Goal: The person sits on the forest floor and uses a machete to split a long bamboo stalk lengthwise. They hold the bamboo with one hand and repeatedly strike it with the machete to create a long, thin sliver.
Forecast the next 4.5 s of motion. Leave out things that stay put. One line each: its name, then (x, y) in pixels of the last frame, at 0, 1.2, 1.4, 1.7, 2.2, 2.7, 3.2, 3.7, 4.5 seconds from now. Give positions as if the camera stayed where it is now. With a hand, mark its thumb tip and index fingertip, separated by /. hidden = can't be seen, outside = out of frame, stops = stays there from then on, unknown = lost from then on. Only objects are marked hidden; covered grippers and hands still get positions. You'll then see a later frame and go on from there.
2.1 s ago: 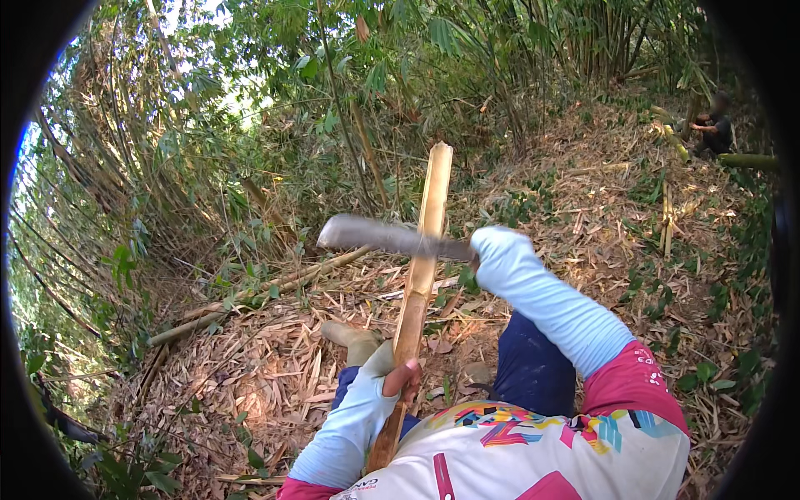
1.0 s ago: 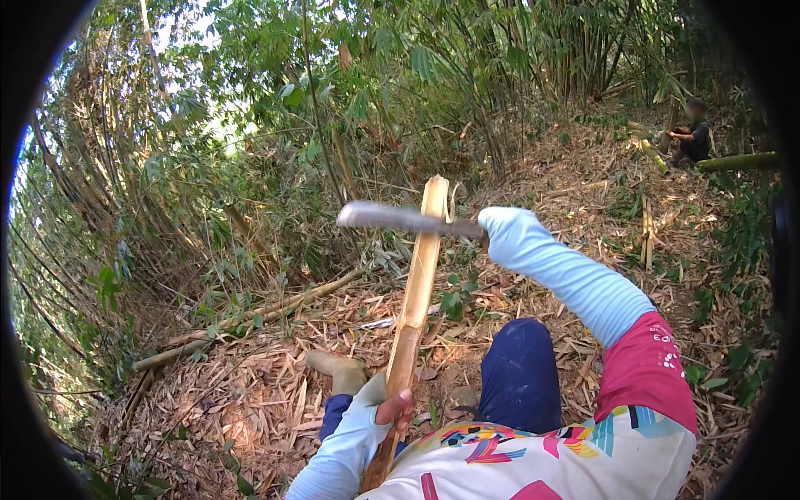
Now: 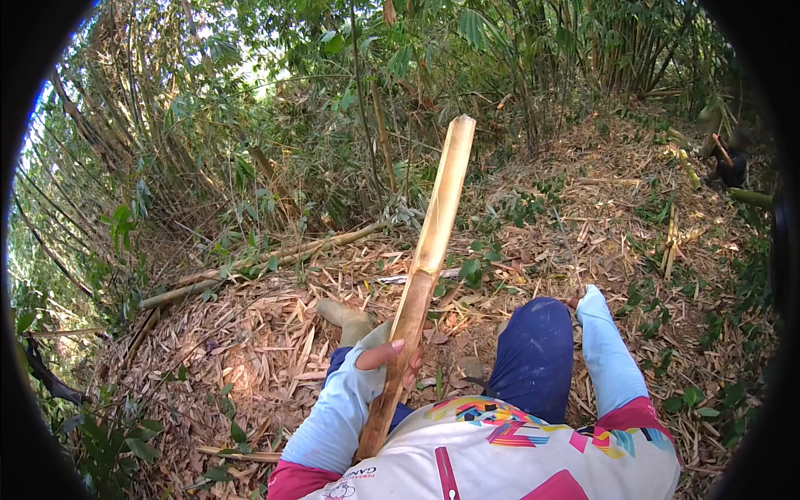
split bamboo strip: (420, 285) (421, 293) (418, 295) (418, 286) (411, 290) (411, 298) (407, 302) (415, 295) (452, 294)
machete: (571, 260) (399, 247) (387, 267) (382, 305) (371, 324) (380, 278) (383, 281) (401, 236) (504, 124)
left hand: (399, 343)/(421, 331) (417, 350)/(422, 340) (415, 350)/(419, 338) (414, 341)/(416, 330) (413, 345)/(415, 335) (411, 346)/(412, 332) (410, 341)/(413, 330) (411, 347)/(416, 336) (439, 358)/(442, 349)
right hand: (570, 301)/(577, 296) (482, 276)/(478, 270) (475, 286)/(466, 274) (468, 302)/(464, 297) (459, 321)/(454, 314) (465, 295)/(460, 289) (466, 300)/(460, 293) (475, 265)/(471, 257) (546, 162)/(544, 157)

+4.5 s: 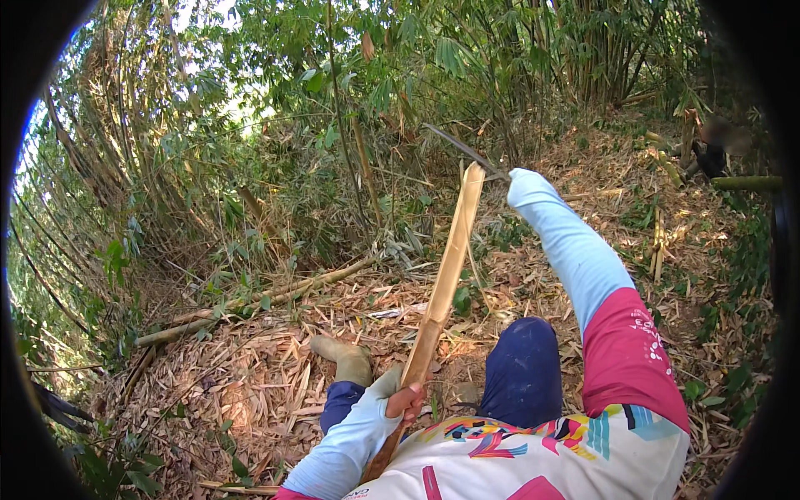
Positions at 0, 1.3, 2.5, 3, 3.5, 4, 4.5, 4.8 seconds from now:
split bamboo strip: (432, 324) (398, 321) (409, 322) (426, 318) (400, 323) (406, 325) (420, 326) (421, 323)
machete: (472, 155) (366, 364) (389, 265) (482, 182) (523, 225) (369, 356) (401, 248) (464, 158)
left hand: (424, 384)/(428, 375) (413, 375)/(411, 349) (411, 387)/(410, 367) (419, 396)/(423, 369) (392, 369)/(413, 357) (406, 373)/(412, 363) (416, 392)/(420, 376) (412, 396)/(418, 378)
right hand: (515, 187)/(513, 182) (450, 346)/(443, 341) (471, 282)/(465, 283) (518, 204)/(518, 201) (527, 275)/(536, 268) (451, 351)/(445, 344) (478, 265)/(473, 259) (504, 202)/(505, 196)

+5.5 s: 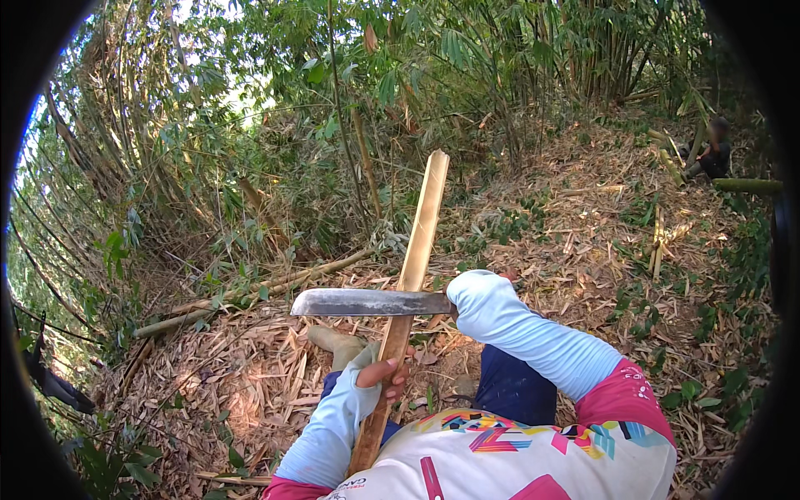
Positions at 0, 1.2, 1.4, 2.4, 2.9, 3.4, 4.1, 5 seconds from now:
split bamboo strip: (401, 320) (412, 300) (413, 300) (443, 309) (419, 295) (423, 295) (419, 301) (412, 299)
machete: (380, 302) (567, 240) (551, 213) (527, 136) (515, 204) (396, 305) (558, 151) (467, 216)
left hand: (396, 361)/(410, 350) (394, 371)/(414, 362) (395, 370)/(414, 361) (413, 389)/(429, 380) (395, 374)/(417, 363) (409, 375)/(421, 364) (399, 392)/(413, 377) (400, 365)/(415, 357)
right hand: (466, 311)/(461, 304) (551, 279)/(559, 274) (544, 263)/(554, 255) (555, 187)/(555, 185) (502, 268)/(513, 266) (482, 317)/(482, 302) (578, 196)/(579, 193) (508, 274)/(513, 264)

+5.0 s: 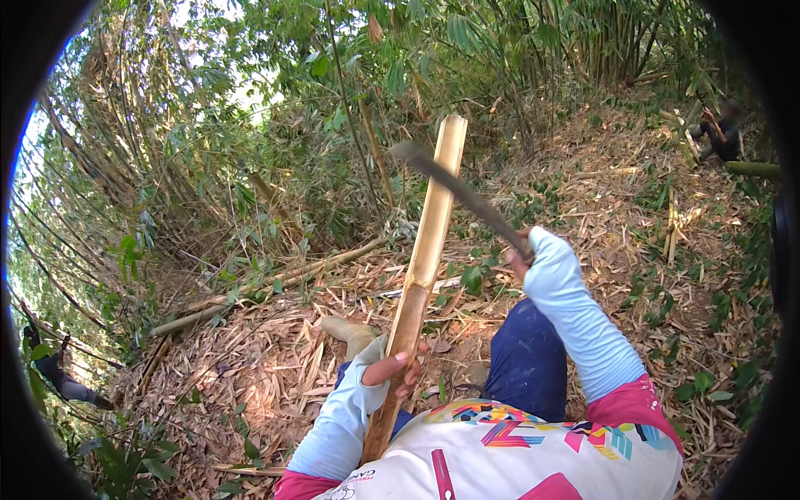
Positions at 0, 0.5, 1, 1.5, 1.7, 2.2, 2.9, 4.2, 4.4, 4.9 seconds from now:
split bamboo strip: (418, 287) (417, 287) (417, 275) (432, 286) (436, 288) (430, 285) (439, 292) (448, 290) stops
machete: (472, 201) (386, 319) (396, 315) (563, 143) (555, 188) (392, 309) (492, 112) (452, 264) (410, 332) (442, 221)
left hand: (405, 354)/(422, 345) (407, 367)/(420, 355) (409, 371)/(418, 358) (412, 376)/(427, 366) (411, 368)/(430, 359) (406, 362)/(427, 357) (413, 392)/(433, 388) (415, 375)/(436, 370) (415, 377)/(435, 371) (417, 388)/(437, 383)
right hand: (516, 260)/(521, 250) (472, 306)/(470, 299) (490, 276)/(484, 269) (562, 202)/(569, 199) (542, 245)/(550, 245) (476, 312)/(475, 300) (548, 172)/(547, 169) (522, 292)/(525, 277) (499, 326)/(496, 313) (529, 247)/(530, 238)

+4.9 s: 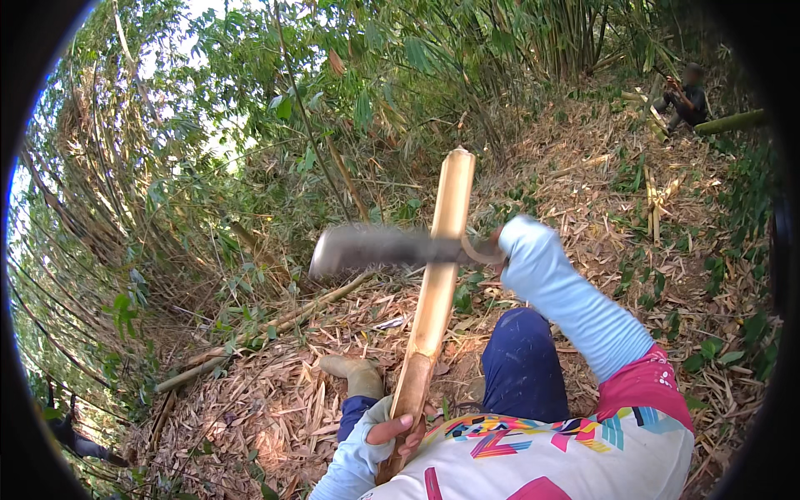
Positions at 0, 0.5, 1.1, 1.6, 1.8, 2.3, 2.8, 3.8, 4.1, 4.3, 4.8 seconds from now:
split bamboo strip: (431, 316) (435, 315) (361, 309) (364, 312) (373, 320) (380, 312) (381, 316) (377, 325) (376, 329) (379, 326) (391, 327)
machete: (415, 249) (522, 200) (506, 220) (364, 334) (350, 374) (350, 345) (359, 346) (362, 372) (369, 390) (356, 326) (364, 312)
left hand: (411, 414)/(432, 406) (407, 405)/(432, 396) (358, 372)/(381, 355) (388, 382)/(381, 360) (391, 385)/(387, 365) (394, 392)/(390, 369) (397, 398)/(386, 368) (396, 390)/(385, 362) (393, 389)/(383, 363) (395, 389)/(389, 366) (405, 398)/(400, 373)
right hand: (504, 260)/(504, 251) (532, 260)/(541, 258) (501, 286)/(511, 283) (444, 325)/(442, 315) (435, 344)/(427, 336) (433, 319)/(432, 313) (442, 311)/(440, 306) (440, 340)/(438, 335) (436, 333)/(439, 329) (429, 303)/(439, 304) (447, 282)/(448, 279)

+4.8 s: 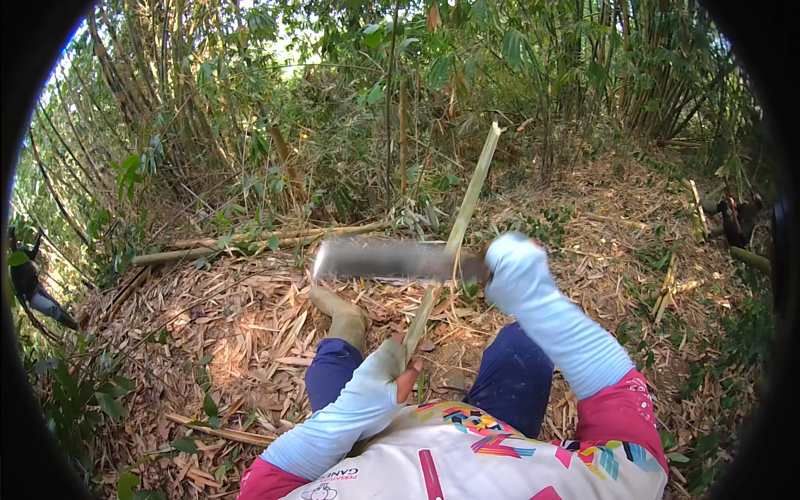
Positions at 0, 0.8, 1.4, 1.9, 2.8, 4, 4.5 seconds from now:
split bamboo strip: (436, 287) (443, 291) (447, 287) (444, 278) (432, 279) (448, 290) (454, 287)
machete: (408, 260) (493, 235) (448, 196) (562, 193) (391, 299) (459, 198) (570, 136)
left hand: (419, 365)/(424, 337) (424, 357)/(436, 340) (421, 372)/(427, 349) (413, 358)/(428, 336) (411, 355)/(421, 334) (419, 371)/(431, 349) (416, 376)/(431, 352)
right hand: (503, 268)/(505, 265) (516, 290)/(525, 287) (524, 238)/(525, 232) (536, 249)/(544, 251) (482, 303)/(485, 300) (540, 251)/(535, 245) (566, 200)/(574, 197)

